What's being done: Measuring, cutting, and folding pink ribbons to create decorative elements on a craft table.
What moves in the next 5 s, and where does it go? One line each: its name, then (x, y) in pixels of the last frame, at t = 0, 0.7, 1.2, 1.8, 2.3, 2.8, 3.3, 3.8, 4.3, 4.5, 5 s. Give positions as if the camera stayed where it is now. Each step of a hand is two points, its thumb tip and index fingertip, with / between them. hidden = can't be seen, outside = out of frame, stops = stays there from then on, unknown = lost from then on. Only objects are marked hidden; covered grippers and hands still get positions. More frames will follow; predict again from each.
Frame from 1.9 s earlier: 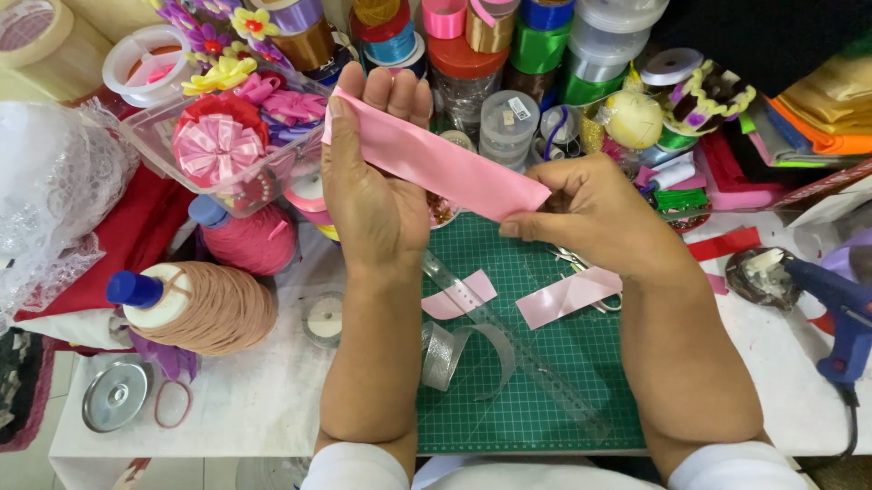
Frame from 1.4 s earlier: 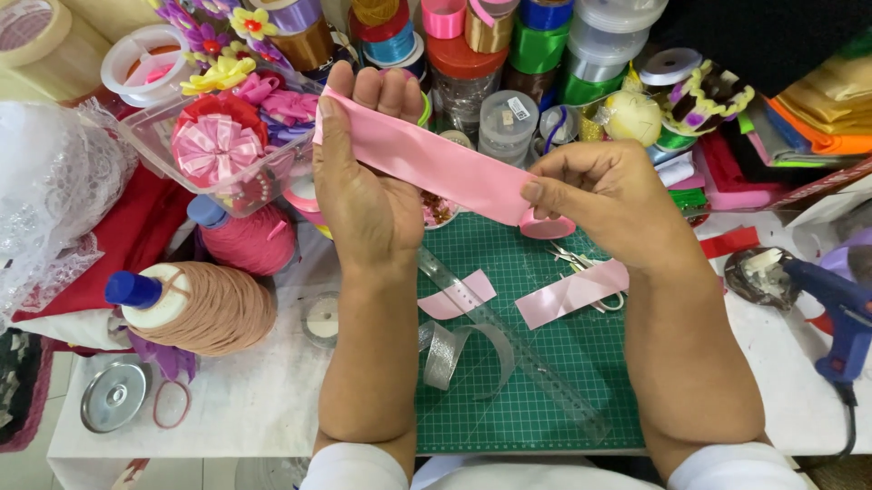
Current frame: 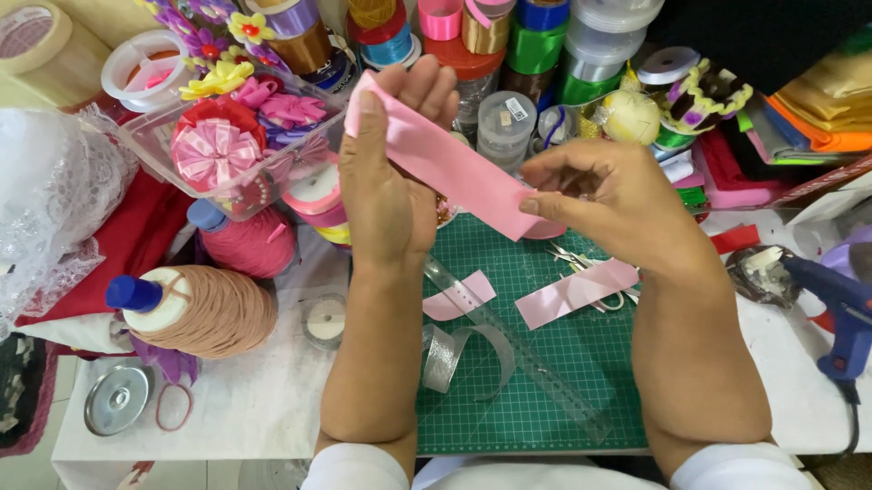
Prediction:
long pink satin ribbon: (443, 161) (554, 184) (556, 189) (560, 169) (554, 184) (570, 192) (578, 199) (569, 190) (560, 184) stops
left hand: (370, 99)/(401, 72) (548, 136)/(575, 110) (552, 143)/(577, 110) (539, 148)/(474, 87) (542, 162)/(478, 115) (551, 175)/(542, 176) (556, 188)/(568, 165) (545, 175)/(557, 157) (540, 163)/(550, 148) (537, 159)/(549, 145) (539, 155)/(546, 149)
right hand: (520, 203)/(521, 177) (553, 140)/(557, 140) (559, 134)/(562, 132) (586, 126)/(587, 128) (587, 150)/(613, 147) (603, 165)/(619, 162) (613, 163)/(625, 158) (604, 156)/(605, 148) (602, 144)/(593, 141) (600, 139)/(589, 139) (583, 140)/(588, 141)

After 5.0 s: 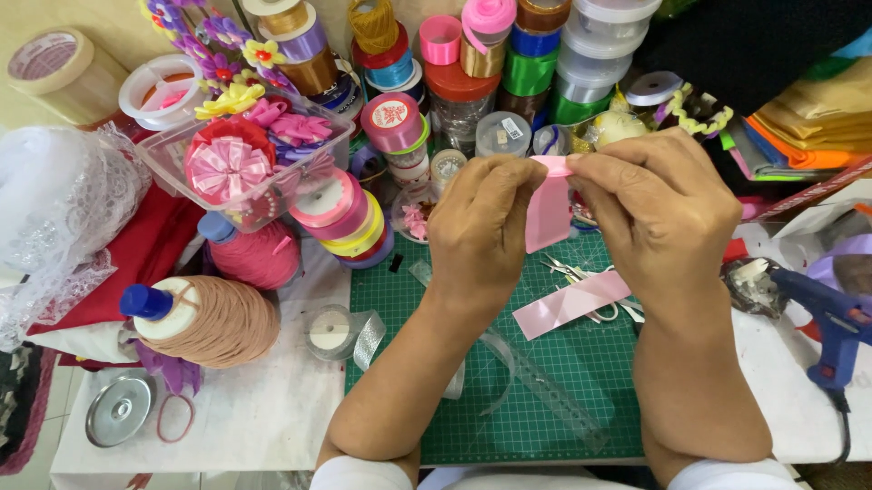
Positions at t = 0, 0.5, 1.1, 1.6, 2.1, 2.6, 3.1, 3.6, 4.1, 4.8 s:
long pink satin ribbon: (549, 201) (548, 205) (547, 220) (526, 232) (534, 349) (539, 376) (533, 389) (528, 385) (535, 377) (550, 402)
left hand: (532, 174)/(538, 167) (537, 167)/(537, 168) (561, 200)/(549, 177) (486, 222)/(618, 259) (550, 332)/(582, 331) (560, 329)/(584, 341) (560, 356)/(585, 369) (554, 363)/(581, 379) (558, 367)/(586, 383) (576, 373)/(602, 393)
right hand: (572, 159)/(576, 161) (576, 152)/(575, 163) (574, 168)/(575, 179) (559, 235)/(560, 236) (564, 407)/(552, 423) (554, 462)/(545, 454) (570, 334)/(564, 308) (530, 285)/(521, 273) (547, 264)/(561, 232) (548, 327)/(537, 320)

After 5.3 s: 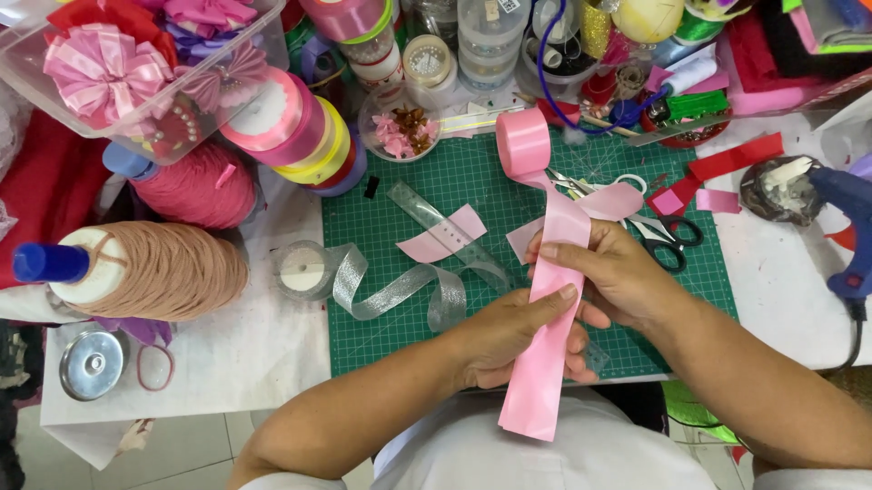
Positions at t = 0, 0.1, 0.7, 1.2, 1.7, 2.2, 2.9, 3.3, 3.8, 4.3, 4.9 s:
long pink satin ribbon: (546, 327) (547, 327) (539, 310) (531, 296) (540, 212) (457, 180) (463, 184) (461, 184) (459, 184) (457, 180) (468, 184)
left hand: (578, 291)/(604, 320) (576, 289)/(603, 319) (562, 288)/(586, 321) (554, 272)/(579, 302) (562, 202)/(587, 217) (457, 146)/(485, 142) (468, 151)/(497, 144) (465, 151)/(495, 145) (459, 145)/(489, 141) (458, 144)/(486, 139) (471, 153)/(500, 148)
right hand: (545, 254)/(532, 249) (544, 252)/(533, 246) (538, 262)/(533, 257) (533, 243)/(525, 226) (546, 137)/(542, 131) (527, 219)/(529, 198) (470, 249)/(482, 264) (476, 246)/(488, 262) (489, 245)/(496, 255) (488, 239)/(497, 249) (473, 255)/(483, 264)

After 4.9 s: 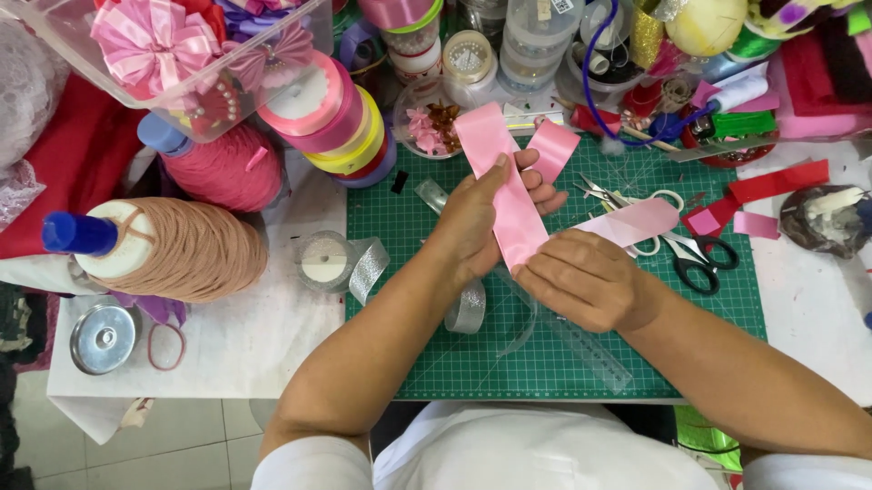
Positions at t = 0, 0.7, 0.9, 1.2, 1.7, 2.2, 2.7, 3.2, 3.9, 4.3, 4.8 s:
long pink satin ribbon: (504, 188) (517, 202) (534, 212) (557, 194) (554, 197) (558, 206) (566, 209) stops
left hand: (507, 156)/(538, 153) (523, 153)/(558, 157) (541, 166)/(573, 173) (560, 182)/(558, 162) (556, 181)/(561, 179) (558, 184)/(565, 189) (557, 190)/(563, 196) stops
right hand: (508, 262)/(516, 272) (564, 211)/(567, 196) (541, 219)/(544, 225) (576, 199)/(579, 202) (564, 212)/(570, 202) (574, 201)/(572, 189) (592, 197)/(582, 194) (572, 209)/(581, 194) (596, 199)/(597, 186) (582, 204)/(584, 190) (577, 205)/(582, 191)

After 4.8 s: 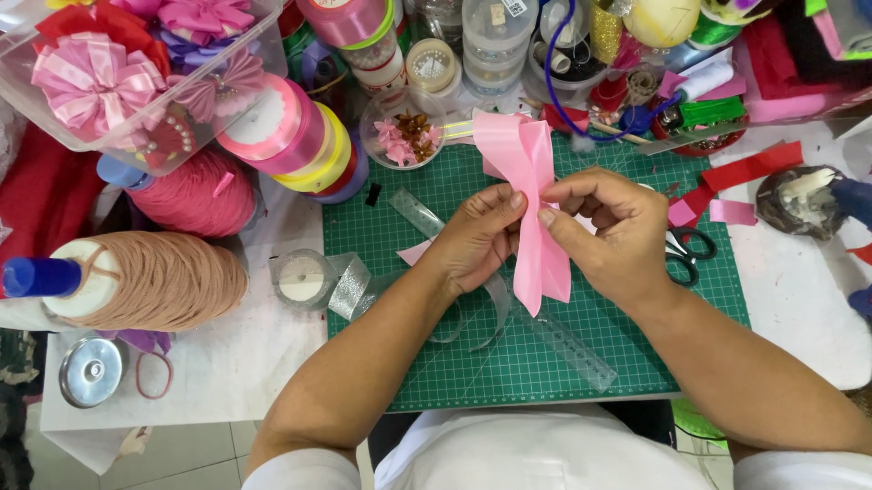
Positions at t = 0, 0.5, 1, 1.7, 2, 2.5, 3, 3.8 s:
long pink satin ribbon: (533, 211) (533, 211) (534, 209) (534, 201) (539, 211) (516, 240) (507, 247) (516, 246)
left hand: (526, 191)/(532, 198) (526, 191)/(532, 198) (526, 192)/(532, 197) (530, 188)/(533, 192) (534, 199)/(531, 210) (511, 179)/(548, 165) (502, 173)/(531, 173) (471, 156)/(536, 148)
right hand: (540, 209)/(544, 194) (544, 208)/(541, 195) (549, 205)/(544, 194) (543, 190)/(556, 159) (539, 199)/(541, 201) (507, 221)/(511, 222) (508, 236)/(513, 238) (508, 232)/(514, 231)

